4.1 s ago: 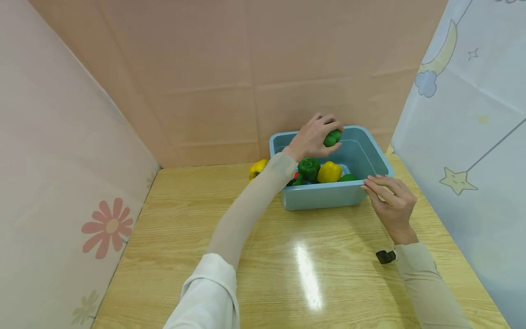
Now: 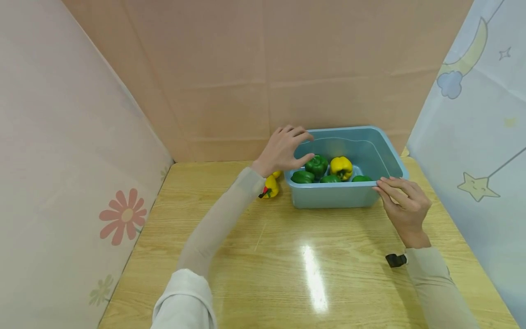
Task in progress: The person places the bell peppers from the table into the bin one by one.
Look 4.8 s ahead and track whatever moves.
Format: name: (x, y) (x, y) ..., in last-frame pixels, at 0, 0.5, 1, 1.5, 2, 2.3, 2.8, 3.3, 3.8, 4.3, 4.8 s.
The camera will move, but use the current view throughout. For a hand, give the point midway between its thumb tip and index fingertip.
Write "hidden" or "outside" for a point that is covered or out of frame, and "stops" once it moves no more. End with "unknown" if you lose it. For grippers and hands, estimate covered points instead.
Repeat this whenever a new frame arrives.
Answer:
left hand: (319, 148) (307, 153) (297, 154) (284, 161) (281, 173) (279, 179) (278, 186) (279, 190) (280, 193) (282, 197) (285, 201)

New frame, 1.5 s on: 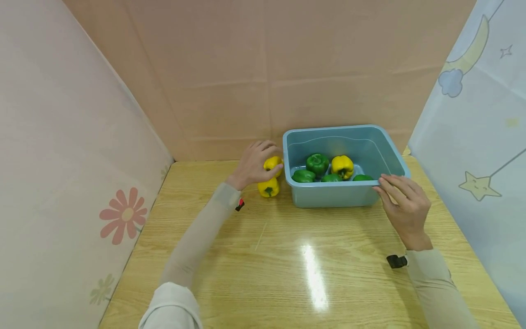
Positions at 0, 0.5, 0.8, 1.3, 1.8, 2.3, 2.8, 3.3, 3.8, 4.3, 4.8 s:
left hand: (286, 160) (282, 172) (280, 178) (280, 185) (280, 189) (281, 192) (283, 196) (286, 200) (284, 199) (281, 195) (281, 191)

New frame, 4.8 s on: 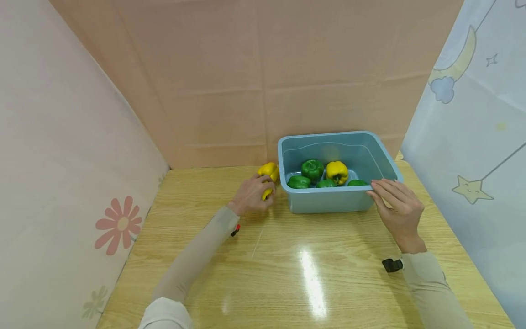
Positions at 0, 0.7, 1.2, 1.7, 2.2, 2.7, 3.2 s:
yellow bell pepper: (265, 193) (262, 186) (258, 177) (259, 170) (261, 164) (265, 158) (274, 150)
left hand: (276, 197) (273, 187) (270, 177) (270, 170) (273, 162) (276, 156) (286, 149)

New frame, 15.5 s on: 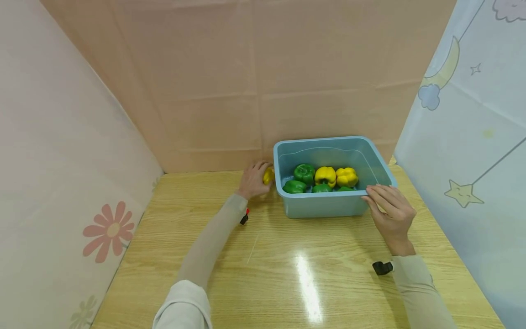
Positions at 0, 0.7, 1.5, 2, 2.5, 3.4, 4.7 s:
yellow bell pepper: (266, 176) (268, 179) (267, 180) (264, 179) (262, 176) (260, 169) (262, 149)
left hand: (276, 173) (278, 177) (277, 179) (274, 179) (273, 176) (271, 169) (274, 148)

